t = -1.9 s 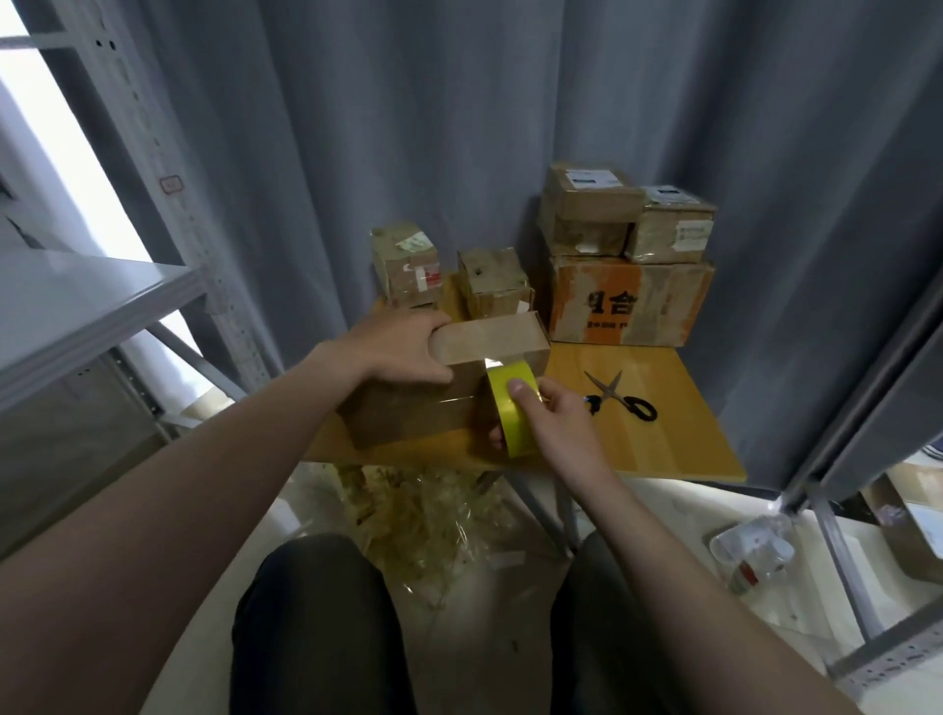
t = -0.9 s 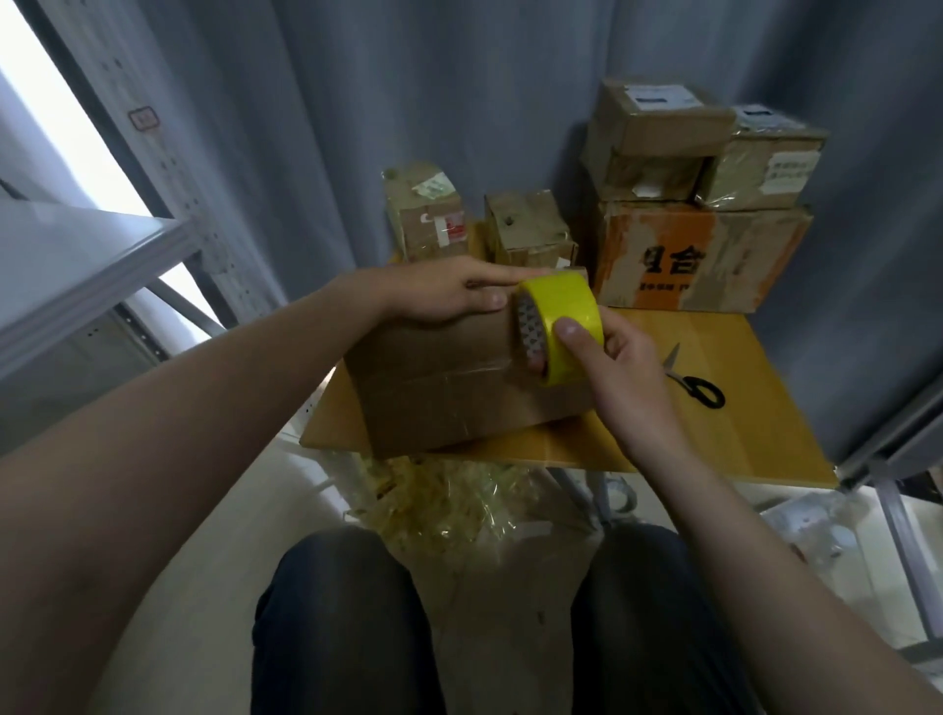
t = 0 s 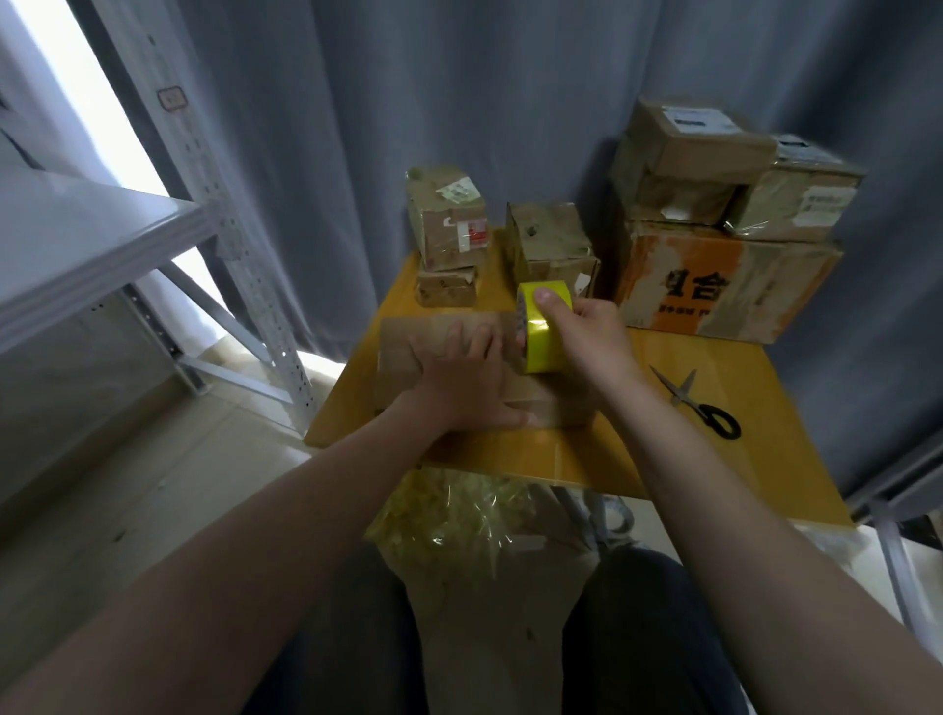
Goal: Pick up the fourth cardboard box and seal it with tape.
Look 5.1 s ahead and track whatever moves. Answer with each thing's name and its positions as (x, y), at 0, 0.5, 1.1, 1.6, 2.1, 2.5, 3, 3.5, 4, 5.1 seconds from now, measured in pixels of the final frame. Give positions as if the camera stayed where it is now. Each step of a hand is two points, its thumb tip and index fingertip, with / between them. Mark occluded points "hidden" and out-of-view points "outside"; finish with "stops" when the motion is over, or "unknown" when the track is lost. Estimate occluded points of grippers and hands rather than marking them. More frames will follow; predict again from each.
yellow tape roll: (544, 326) (562, 468) (550, 506) (550, 506) (550, 506) (550, 506) (553, 517) (568, 490) (570, 420) (570, 368)
wide flat plain cardboard box: (483, 372) (487, 375) (481, 391) (481, 395) (481, 395) (483, 407) (478, 419) (500, 399) (480, 382) (472, 402)
left hand: (538, 417)/(502, 327) (530, 427)/(503, 334) (516, 454)/(503, 346) (507, 461)/(502, 354) (507, 458)/(502, 353) (508, 475)/(504, 364) (480, 500)/(524, 413) (492, 450)/(536, 365) (496, 379)/(505, 337) (501, 345)/(497, 333)
right hand: (539, 287)/(539, 330) (567, 423)/(546, 455) (524, 417)/(527, 386) (505, 343)/(528, 328) (517, 395)/(526, 356) (572, 468)/(600, 475) (547, 506)/(534, 523) (568, 460)/(550, 480) (575, 378)/(612, 355) (583, 376)/(575, 391)

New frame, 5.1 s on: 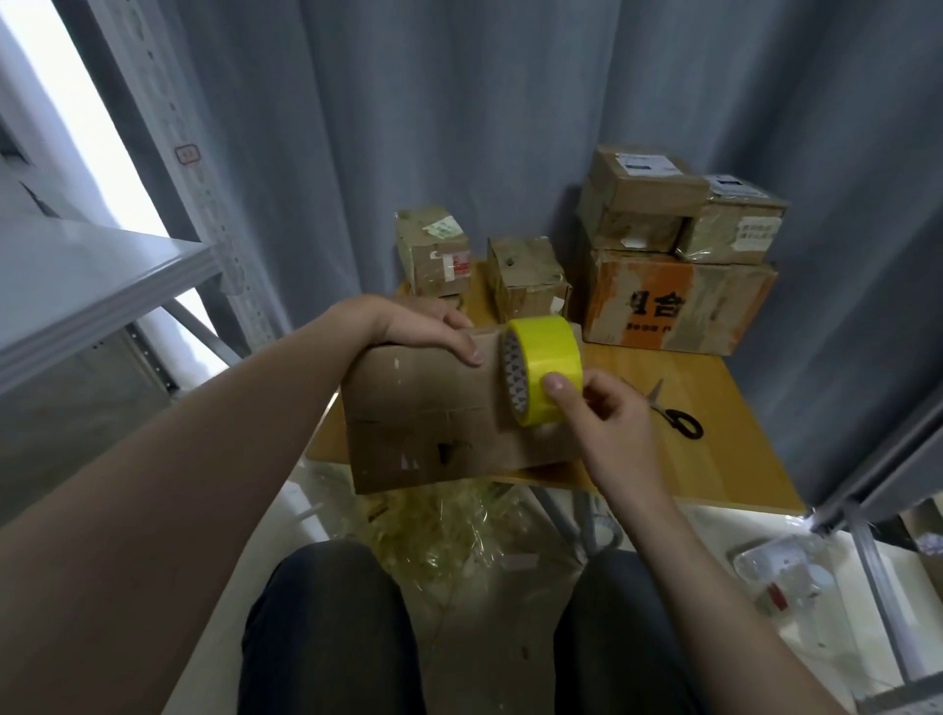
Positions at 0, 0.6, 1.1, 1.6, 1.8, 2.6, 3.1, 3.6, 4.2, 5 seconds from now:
yellow tape roll: (541, 370) (499, 335) (521, 411) (519, 518) (518, 520) (496, 500) (496, 500) (485, 503) (489, 540) (510, 558)
black-handled scissors: (662, 411) (662, 411) (662, 411) (662, 411) (662, 411) (662, 411) (662, 411) (662, 411) (662, 411) (624, 418)
left hand: (483, 357)/(480, 349) (507, 465)/(484, 360) (500, 453)/(484, 359) (488, 463)/(479, 360) (484, 465)/(479, 360) (499, 454)/(478, 369) (484, 445)/(481, 361) (473, 446)/(460, 459) (504, 474)/(514, 484) (510, 485)/(527, 502)
right hand: (550, 374)/(546, 390) (505, 341)/(498, 344) (531, 358)/(518, 389) (520, 468)/(512, 493) (519, 477)/(534, 486) (472, 353)/(486, 359) (471, 385)/(492, 357) (470, 408)/(496, 364) (462, 417)/(496, 364) (608, 430)/(644, 427)

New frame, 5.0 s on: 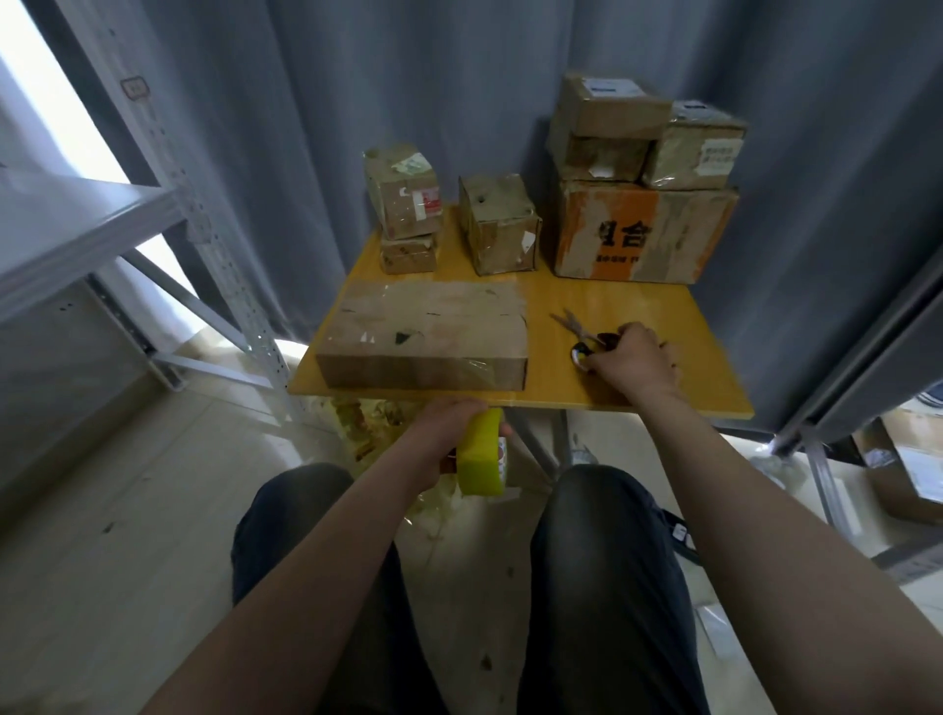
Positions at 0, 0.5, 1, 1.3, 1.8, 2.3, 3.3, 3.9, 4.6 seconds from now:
yellow tape roll: (480, 453) (483, 463) (475, 464) (469, 459) (461, 484) (474, 472) (359, 415) (345, 364) (413, 285)
wide flat plain cardboard box: (424, 335) (424, 335) (424, 335) (424, 335) (424, 335) (424, 335) (435, 339) (431, 341) (489, 331)
black-handled scissors: (592, 342) (589, 352) (551, 405) (524, 396) (534, 415) (609, 334) (596, 352) stops
left hand: (483, 401)/(500, 417) (493, 412)/(499, 418) (491, 412)/(493, 418) (486, 408)/(491, 415) (490, 431)/(491, 436) (500, 412)/(501, 419) (382, 350)/(384, 347) (380, 336)/(368, 316) (455, 317)/(427, 282)
right hand: (576, 352)/(611, 350) (583, 355)/(601, 371) (556, 427)/(570, 425) (528, 413)/(533, 409) (528, 442)/(530, 422) (593, 344)/(610, 355) (456, 385)/(459, 329) (449, 337)/(437, 336) (459, 231)/(498, 208)

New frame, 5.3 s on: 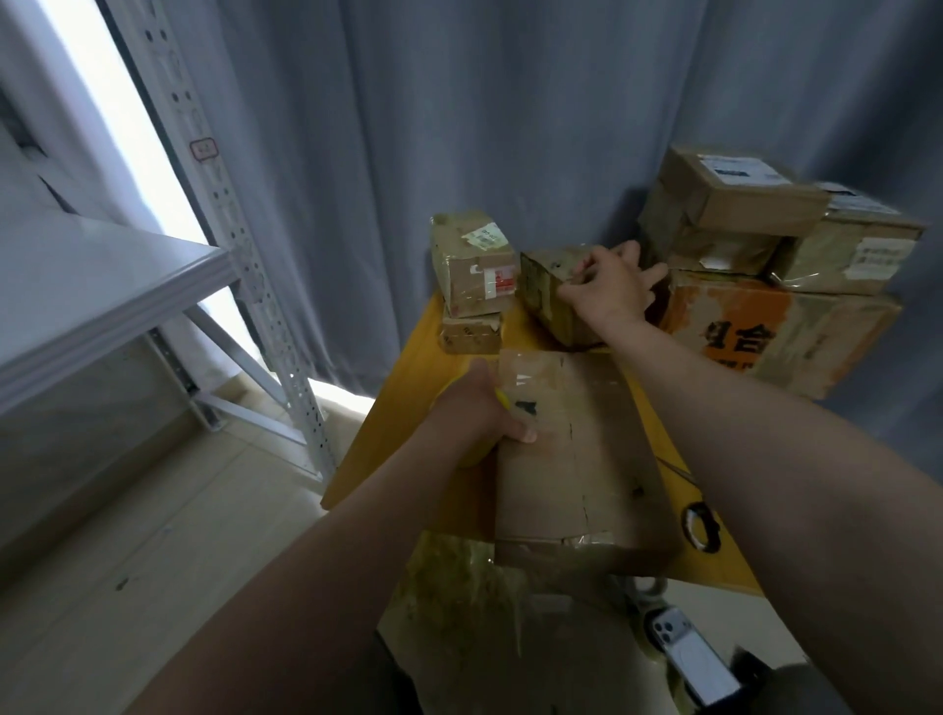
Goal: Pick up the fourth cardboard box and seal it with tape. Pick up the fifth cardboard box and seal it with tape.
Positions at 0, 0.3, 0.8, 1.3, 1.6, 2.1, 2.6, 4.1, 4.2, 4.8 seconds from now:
yellow tape roll: (485, 416) (487, 423) (473, 420) (457, 416) (466, 393) (476, 378) (556, 398) (559, 418) (522, 421) (491, 424)
wide flat plain cardboard box: (579, 457) (575, 461) (566, 504) (555, 433) (554, 362) (547, 318) (570, 339) stops
small tape-covered cardboard box: (564, 295) (593, 327) (600, 394) (601, 343) (592, 293) (585, 256) (593, 260) stops
flat cardboard box with white shipping label: (741, 192) (741, 192) (741, 192) (741, 192) (741, 192) (741, 192) (739, 183) (639, 283) (621, 316) (575, 424)
left hand: (534, 433)/(499, 379) (536, 433)/(498, 376) (514, 423)/(497, 395) (503, 404)/(488, 387) (504, 382)/(493, 366) (502, 355)/(490, 340) (588, 379)/(576, 361) (580, 391)/(566, 381) (539, 390)/(526, 382) (522, 368)/(523, 372)
right hand: (559, 289)/(575, 282) (588, 309)/(610, 305) (512, 535)/(615, 426) (519, 469)/(606, 367) (534, 398)/(594, 303) (537, 334)/(586, 252) (706, 210)/(743, 177) (776, 289)/(709, 310) (751, 333)/(684, 352) (651, 396)/(646, 476)

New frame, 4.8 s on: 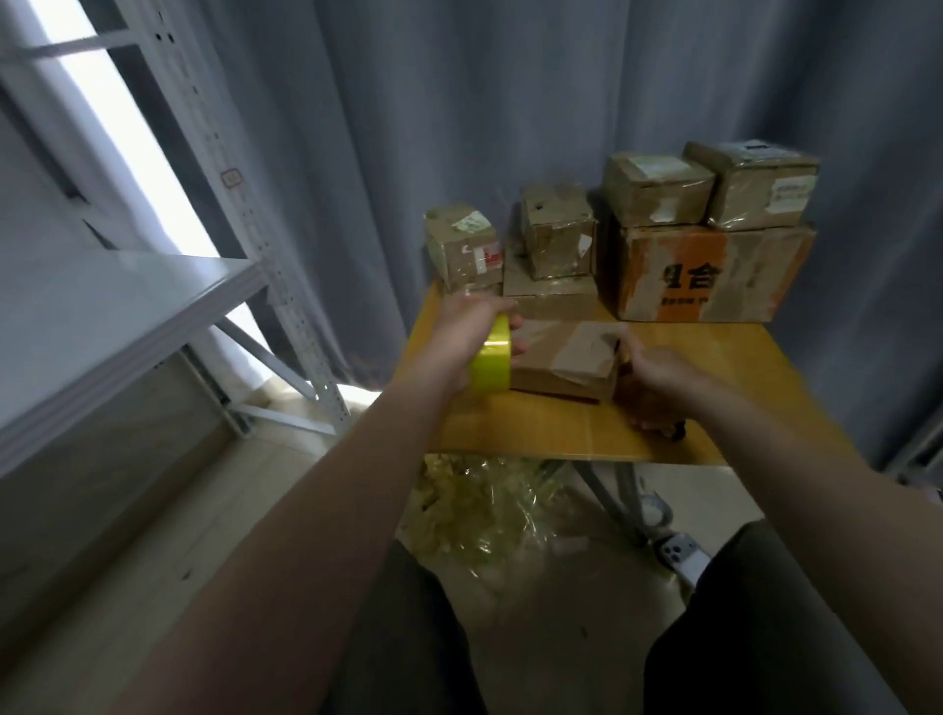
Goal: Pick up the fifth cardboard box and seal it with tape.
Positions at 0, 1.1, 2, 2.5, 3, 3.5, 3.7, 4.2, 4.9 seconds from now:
yellow tape roll: (491, 352) (556, 429) (568, 498) (573, 479) (571, 505) (585, 527) (584, 518) (586, 517) (593, 514)
flat cardboard box with white shipping label: (560, 358) (541, 378) (541, 378) (541, 378) (544, 379) (530, 417) (529, 417) (527, 412) (544, 420)
left hand: (509, 306)/(511, 310) (570, 370)/(580, 365) (586, 441)/(590, 461) (589, 424)/(591, 450) (594, 446)/(579, 446) (595, 465)/(604, 491) (595, 451)/(596, 469) (597, 457)/(592, 477) (592, 446)/(606, 472)
right hand: (615, 324)/(622, 392) (563, 367)/(554, 371) (595, 325)/(598, 327) (586, 343)/(593, 349) (570, 382)/(573, 351) (559, 410)/(556, 373) (553, 404)/(557, 371) (544, 354)/(561, 379) (607, 369)/(614, 429)

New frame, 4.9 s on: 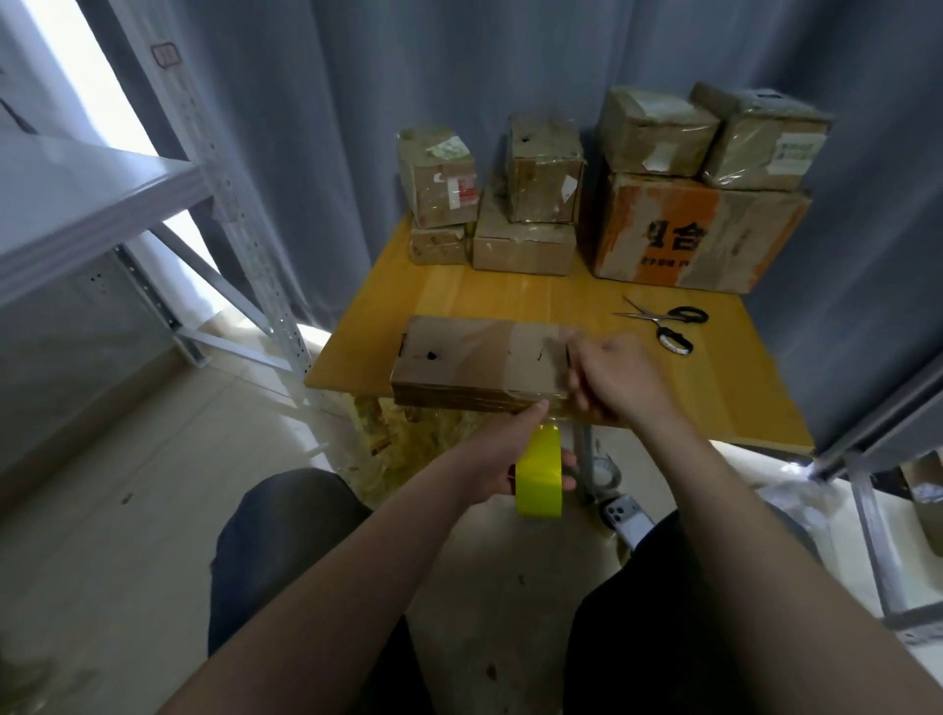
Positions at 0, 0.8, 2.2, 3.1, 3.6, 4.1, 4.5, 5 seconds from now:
yellow tape roll: (538, 470) (540, 469) (546, 286) (560, 283) (559, 282) (559, 264) (528, 255) (543, 265)
flat cardboard box with white shipping label: (483, 364) (490, 381) (499, 271) (517, 272) (523, 273) (519, 300) (505, 310) (506, 309)
left hand: (547, 401)/(558, 429) (489, 426)/(508, 353) (507, 262)/(510, 189) (516, 256)/(530, 218) (520, 256)/(547, 230) (511, 260)/(523, 270) (523, 354)/(500, 279) (517, 346)/(495, 274)
right hand: (571, 321)/(569, 385) (527, 424)/(522, 446) (554, 230)/(549, 275) (566, 241)/(556, 274) (566, 244)/(557, 279) (571, 250)/(556, 262) (536, 245)/(527, 262) (546, 218)/(541, 254)

